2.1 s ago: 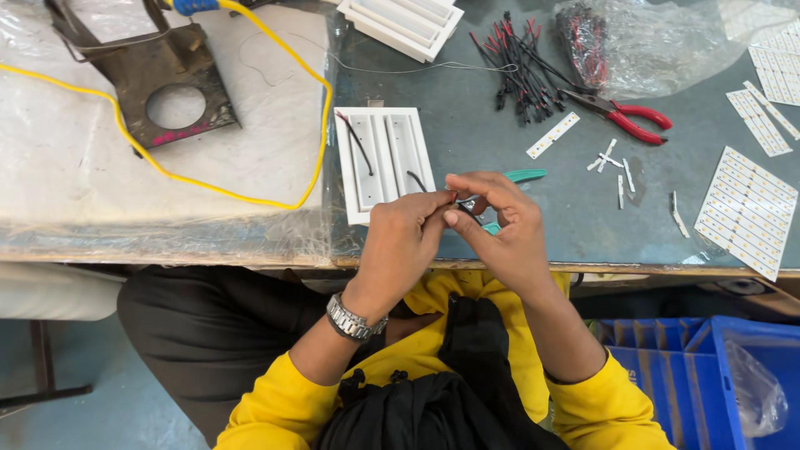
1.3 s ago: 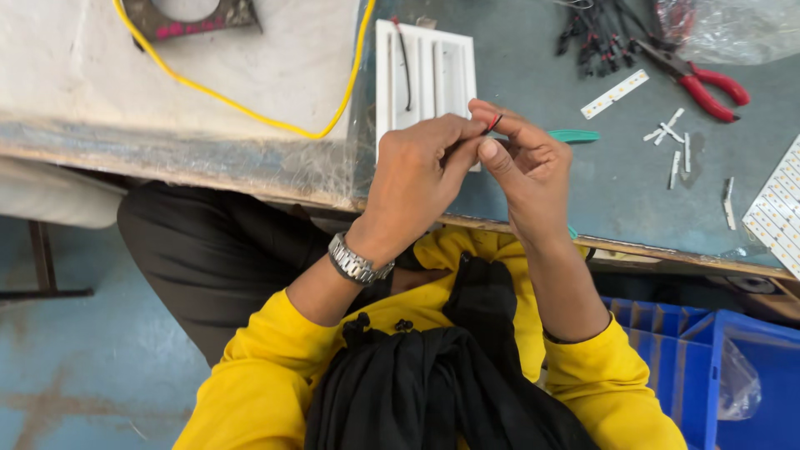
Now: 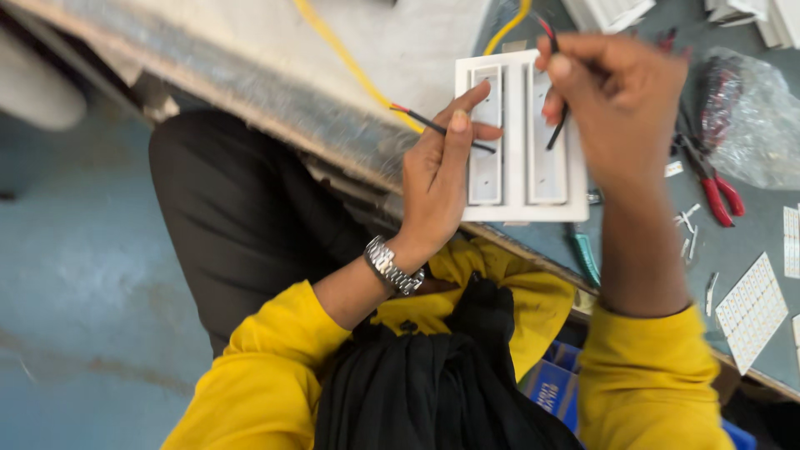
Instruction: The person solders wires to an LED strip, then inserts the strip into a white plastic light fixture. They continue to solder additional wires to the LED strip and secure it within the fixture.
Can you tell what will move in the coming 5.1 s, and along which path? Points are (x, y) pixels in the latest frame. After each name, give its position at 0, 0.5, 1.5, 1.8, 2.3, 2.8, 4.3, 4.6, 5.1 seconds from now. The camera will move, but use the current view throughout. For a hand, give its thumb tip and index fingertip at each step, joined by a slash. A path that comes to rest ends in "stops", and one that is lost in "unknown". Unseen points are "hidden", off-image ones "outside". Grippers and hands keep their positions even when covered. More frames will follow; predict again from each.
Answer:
white plastic light fixture: (520, 138) (562, 40) outside (549, 3) outside outside (529, 4) (534, 4) (527, 22)
black wire with red tip: (438, 127) (415, 62) (398, 43) (397, 41) (391, 48) (390, 49) (385, 53) (389, 53) (399, 50)
black wire with red tip: (559, 94) (566, 29) outside outside outside outside outside outside outside
left hand: (462, 121)/(485, 104) (445, 46)/(508, 46) (417, 21)/outside (417, 19)/outside (416, 27)/outside (415, 26)/(478, 0) (410, 32)/(472, 8) (413, 30)/(480, 12) (439, 32)/(496, 21)
right hand: (560, 64)/(554, 53) (511, 22)/(508, 19) (532, 5)/(534, 6) (533, 3)/(535, 4) outside outside outside outside outside

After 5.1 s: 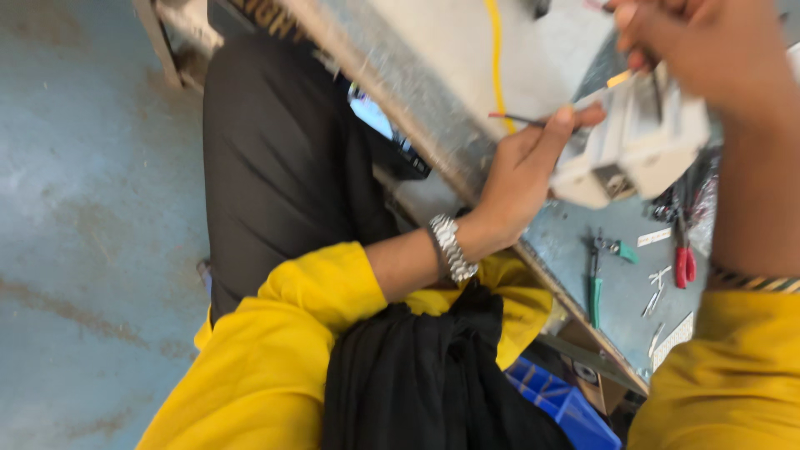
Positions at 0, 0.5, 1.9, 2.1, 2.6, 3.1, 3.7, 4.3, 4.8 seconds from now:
white plastic light fixture: (631, 138) (571, 175) (541, 216) stops
black wire with red tip: (535, 121) (560, 163) (544, 191) (545, 192) (538, 197) (545, 194) (553, 201) stops
black wire with red tip: (652, 75) (586, 171) (563, 216) (562, 216) (555, 221) stops
left hand: (565, 115)/(601, 118) (586, 172)/(589, 153) (550, 191)/(544, 188) (547, 193)/(544, 191) (543, 191)/(535, 194) (563, 183)/(566, 175) (552, 206)/(549, 203) stops
right hand: (625, 25)/(618, 23) (603, 163)/(597, 151) (573, 220)/(564, 207) (574, 221)/(561, 208) (565, 225)/(553, 214) (568, 222)/(557, 210) (564, 224)/(549, 214) stops

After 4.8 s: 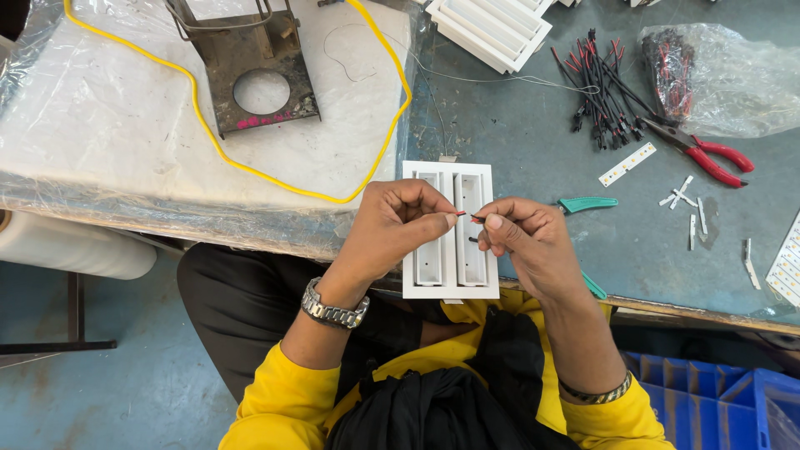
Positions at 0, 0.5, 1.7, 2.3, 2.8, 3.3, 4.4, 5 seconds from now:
white plastic light fixture: (450, 230) (450, 230) (450, 230) (450, 230) (450, 227) (479, 188) (481, 145) (483, 147)
black wire with red tip: (450, 215) (450, 219) (442, 217) (437, 216) (430, 215) (493, 150) hidden hidden
black wire with red tip: (480, 222) (480, 222) (477, 222) (480, 219) (506, 221) (541, 151) (503, 147) (534, 167)
left hand: (448, 220)/(450, 216) (446, 224)/(447, 223) (443, 219)/(439, 222) (436, 213)/(433, 215) (420, 194)/(420, 196) (499, 149)/(497, 151) (450, 121)/(447, 98) (534, 187)/(547, 162)
right hand: (493, 219)/(479, 219) (491, 220)/(478, 217) (487, 222)/(477, 217) (494, 218)/(481, 212) (519, 203)/(512, 196) (567, 133)/(563, 136) (510, 149)/(505, 147) (544, 180)/(549, 179)

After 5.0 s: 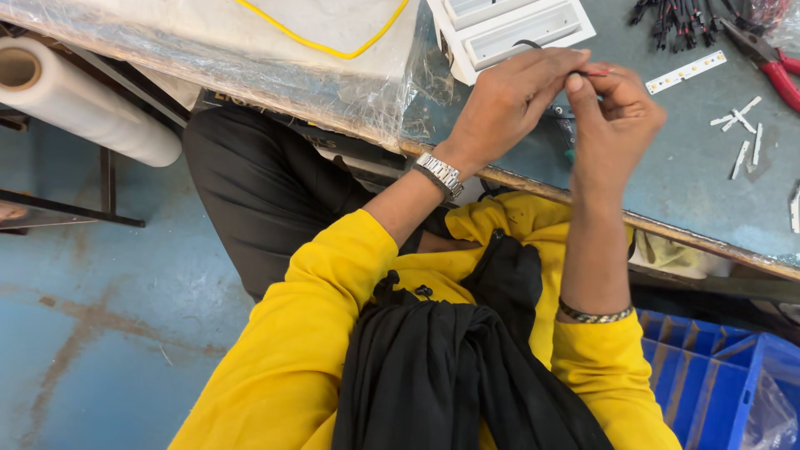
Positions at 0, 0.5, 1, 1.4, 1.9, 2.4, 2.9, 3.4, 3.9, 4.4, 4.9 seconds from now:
green-handled wire stripper: (565, 125) (565, 125) (611, 112) (608, 133) (686, 143) (687, 154) stops
white LED strip: (685, 72) (685, 72) (685, 72) (685, 72) (685, 72) (658, 86) (622, 107) (544, 140) (535, 133) (527, 130) (526, 122)
black wire with red tip: (562, 60) (535, 60) (530, 81) (528, 82) (535, 83) (541, 95) (533, 120) (513, 109) (490, 84) (484, 87) (482, 90)
left hand: (557, 84)/(578, 52) (562, 92)/(582, 59) (546, 110)/(558, 94) (547, 116)/(552, 101) (539, 117)/(560, 100) (553, 100)/(548, 108) (531, 122)/(541, 126) (521, 127)/(524, 120) (499, 147)/(497, 140) (490, 149)/(486, 138) (477, 152)/(486, 134)
right hand: (571, 78)/(577, 79) (534, 152)/(574, 93) (535, 162)/(548, 122) (552, 179)/(550, 137) (644, 166)/(654, 125) (678, 97)/(673, 69) (631, 112)/(630, 80) (536, 160)/(535, 121) (537, 156)/(541, 108) (527, 155)/(537, 107) (523, 153)/(535, 104)

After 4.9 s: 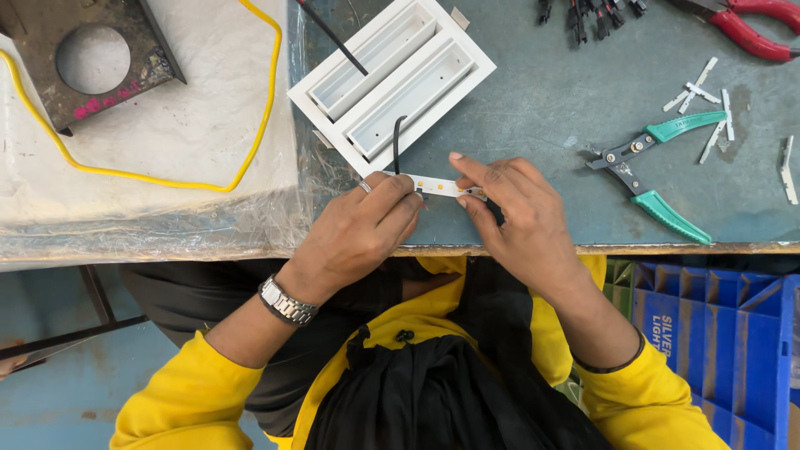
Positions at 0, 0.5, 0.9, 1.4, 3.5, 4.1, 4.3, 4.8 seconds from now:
yellow and blue soldering iron: hidden hidden hidden hidden outside (649, 78) (627, 90) (620, 84)
black wire with red tip: (396, 150) (389, 145) (386, 144) (381, 145) (415, 122) (395, 140) stops
left hand: (413, 214)/(415, 196) (410, 203)/(408, 190) (411, 199)/(407, 186) (408, 203)/(408, 190) (426, 191)/(426, 184) (418, 199)/(413, 189) stops
right hand: (464, 199)/(455, 154) (467, 198)/(458, 156) (469, 197)/(464, 157) (769, 198)/outside outside (641, 64)/(616, 54) (625, 79)/(602, 71) (615, 74)/(593, 66)

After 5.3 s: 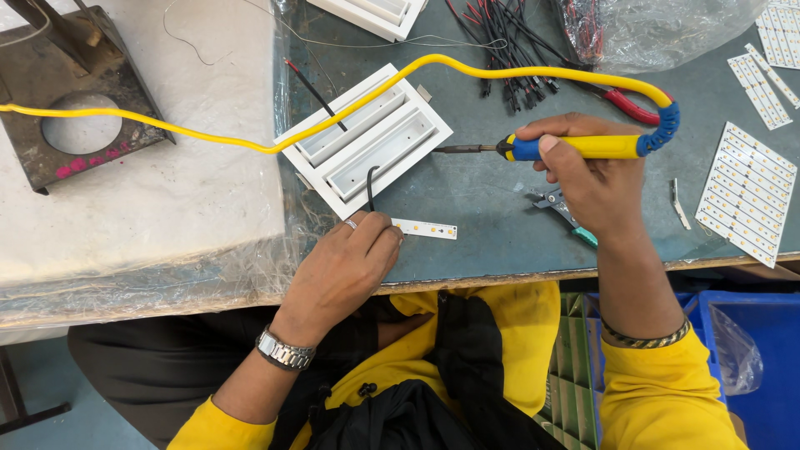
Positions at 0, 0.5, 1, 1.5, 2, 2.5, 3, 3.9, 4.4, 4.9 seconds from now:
yellow and blue soldering iron: (555, 148) (555, 147) (584, 160) (577, 201) (568, 216) (553, 224) (545, 225) (557, 236) (550, 238) (543, 248)
right hand: (547, 139)/(529, 134) (547, 139)/(529, 134) (592, 149)/(573, 149) (605, 191)/(590, 198) (589, 204)/(574, 210) (556, 215)/(541, 215) (549, 220)/(537, 221) (547, 238)/(529, 223) (537, 240)/(519, 226) (531, 253)/(509, 234)

